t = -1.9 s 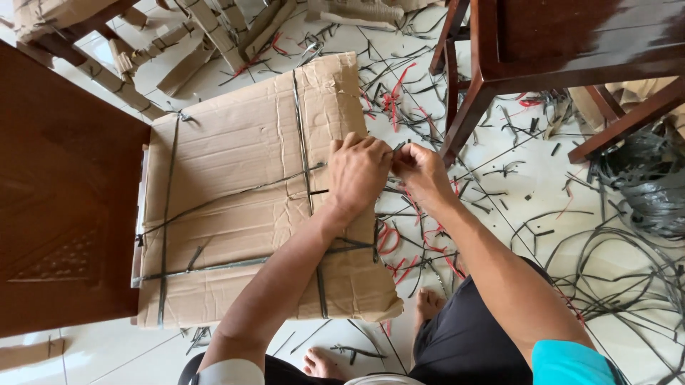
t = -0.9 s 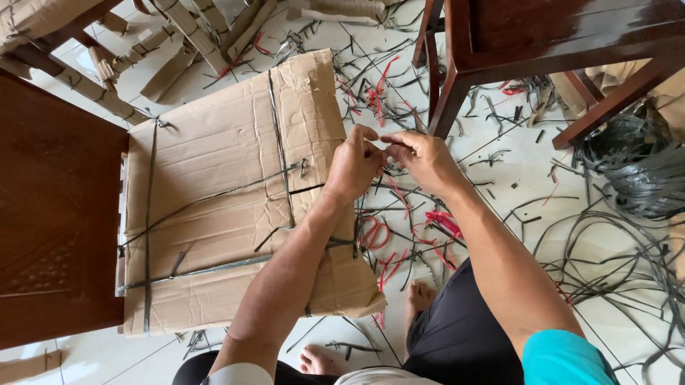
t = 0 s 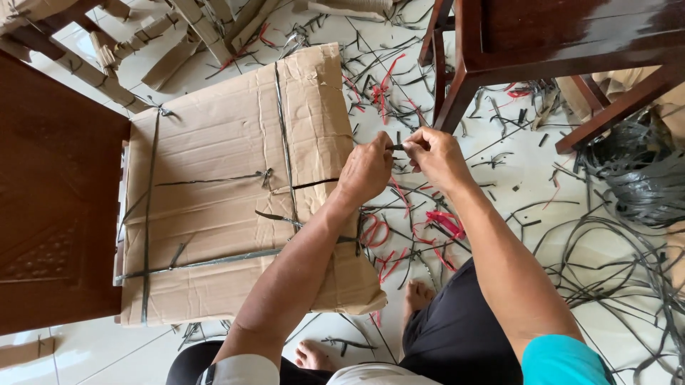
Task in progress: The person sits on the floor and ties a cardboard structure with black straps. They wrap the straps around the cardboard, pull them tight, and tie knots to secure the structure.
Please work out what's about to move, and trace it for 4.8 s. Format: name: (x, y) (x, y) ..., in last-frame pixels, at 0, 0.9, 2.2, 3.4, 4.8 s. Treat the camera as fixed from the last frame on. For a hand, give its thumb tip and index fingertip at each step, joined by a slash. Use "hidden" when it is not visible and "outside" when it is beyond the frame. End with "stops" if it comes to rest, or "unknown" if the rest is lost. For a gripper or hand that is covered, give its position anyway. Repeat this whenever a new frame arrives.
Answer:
long black strap with knotted end: (198, 182) (198, 182) (198, 182) (198, 182) (165, 216)
black strap with short free end: (396, 148) (400, 145) (392, 139) (386, 142) (371, 143)
left hand: (388, 154)/(390, 150) (392, 148)/(399, 147) (379, 147)/(386, 144) (378, 139)/(376, 120) (291, 140)/(292, 137)
right hand: (408, 145)/(404, 147) (408, 132)/(409, 148) (402, 145)/(399, 142) (395, 134)/(389, 141) (387, 137)/(383, 146)

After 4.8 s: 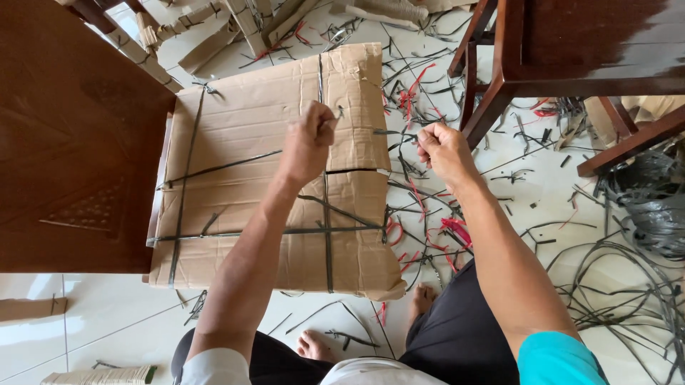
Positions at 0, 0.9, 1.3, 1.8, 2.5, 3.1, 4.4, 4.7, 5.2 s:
long black strap with knotted end: (241, 161) (276, 156) (277, 156) (281, 156) (282, 154) (280, 156) (280, 157) (283, 156) (286, 154)
black strap with short free end: (405, 137) (401, 144) (422, 174) (410, 158) (397, 165) (405, 138) (409, 145) stops
left hand: (330, 125)/(331, 122) (395, 145)/(398, 143) (394, 140)/(391, 141) (393, 135)/(394, 135) (398, 139)/(401, 138) (397, 143)/(399, 145) (401, 147)/(397, 149) (398, 146)/(402, 146) (393, 146)/(392, 149)
right hand: (421, 133)/(416, 142) (408, 134)/(404, 146) (422, 154)/(424, 138) (431, 140)/(429, 142) (397, 161)/(398, 180) (410, 145)/(413, 123) (418, 139)/(414, 140) (412, 151)/(410, 151) (415, 143)/(410, 152)

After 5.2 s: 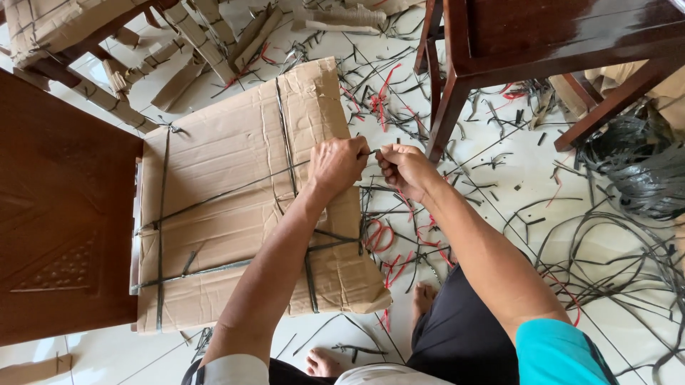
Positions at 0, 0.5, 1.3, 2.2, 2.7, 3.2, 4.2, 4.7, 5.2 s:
long black strap with knotted end: (252, 183) (236, 176) (199, 165) stops
black strap with short free end: (374, 153) (373, 148) (381, 137) (381, 140) (378, 143) (378, 140) (377, 151) (374, 146) (373, 146)
left hand: (360, 156)/(360, 159) (366, 150)/(367, 143) (373, 148)/(373, 146) (370, 148)/(374, 146) (373, 147)/(374, 147) (374, 141)/(372, 144) (371, 151)/(371, 153) (370, 148)/(367, 146) (366, 149)/(359, 130)
right hand: (381, 150)/(377, 158) (384, 150)/(378, 154) (393, 138)/(387, 135) (392, 147)/(384, 134) (379, 156)/(379, 140) (378, 154)/(383, 142) (375, 149)/(373, 146) (376, 150)/(370, 142) (380, 148)/(387, 133)

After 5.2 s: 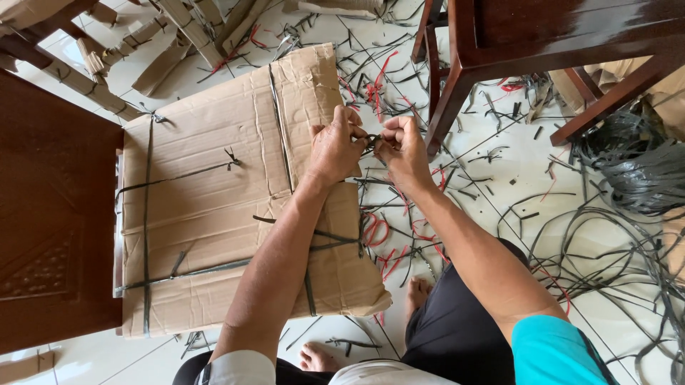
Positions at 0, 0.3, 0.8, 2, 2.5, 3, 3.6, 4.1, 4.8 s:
left hand: (364, 144)/(356, 124) (365, 144)/(356, 124) (365, 143)/(356, 124) (362, 149)/(361, 130) (375, 146)/(374, 145) stops
right hand: (379, 143)/(386, 128) (379, 141)/(388, 131) (373, 142)/(372, 139) (395, 133)/(388, 131) (394, 130)/(392, 130) (381, 135)/(374, 131) (379, 140)/(379, 142) (387, 137)/(383, 130) (382, 134)/(380, 130)

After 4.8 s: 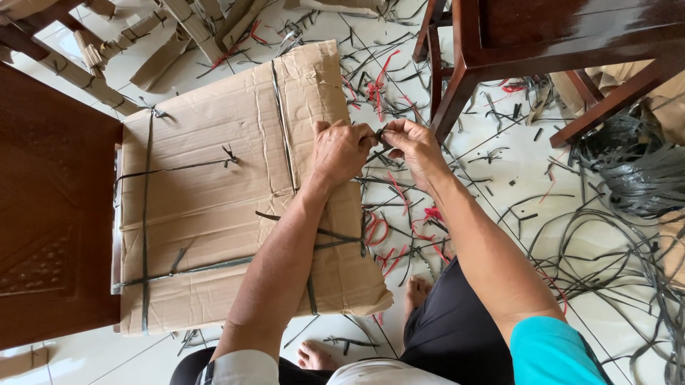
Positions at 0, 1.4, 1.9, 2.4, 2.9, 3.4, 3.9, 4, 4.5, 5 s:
right hand: (385, 133)/(383, 129) (387, 118)/(385, 136) (390, 125)/(385, 141) (408, 119)/(402, 127) (400, 124)/(395, 140) (399, 125)/(390, 121) (380, 148)/(374, 125) (381, 151)/(375, 129) (377, 146)/(374, 149) (376, 134)/(379, 142)

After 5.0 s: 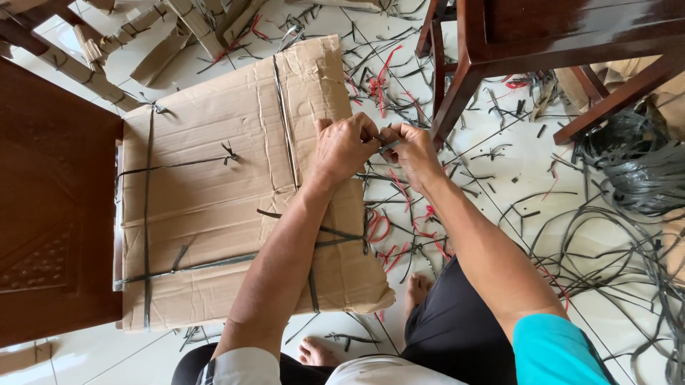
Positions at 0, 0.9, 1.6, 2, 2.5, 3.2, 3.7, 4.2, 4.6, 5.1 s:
long black strap with knotted end: (177, 164) (177, 164) (177, 164) (177, 164) (177, 164) (177, 164) (177, 164) (177, 164) (171, 163) (210, 151)
black strap with short free end: (382, 140) (384, 130) (375, 131) (375, 132) (380, 131) (384, 132) (371, 130) (362, 137) (361, 132) (385, 143)
left hand: (379, 143)/(374, 136) (377, 134)/(374, 135) (370, 130)/(374, 131) (369, 132)/(371, 131) (369, 137)/(371, 127) (372, 138)/(371, 139) (369, 133)/(372, 126) (245, 131)/(264, 116) (227, 148)/(225, 154) (298, 117)/(294, 120)
right hand: (380, 131)/(382, 138) (380, 134)/(393, 115) (381, 135)/(380, 128) (385, 133)/(381, 131) (394, 122)/(393, 128) (402, 117)/(401, 108) (375, 124)/(376, 120) (372, 126)/(374, 123) (371, 117)/(372, 118) (409, 101)/(404, 107)

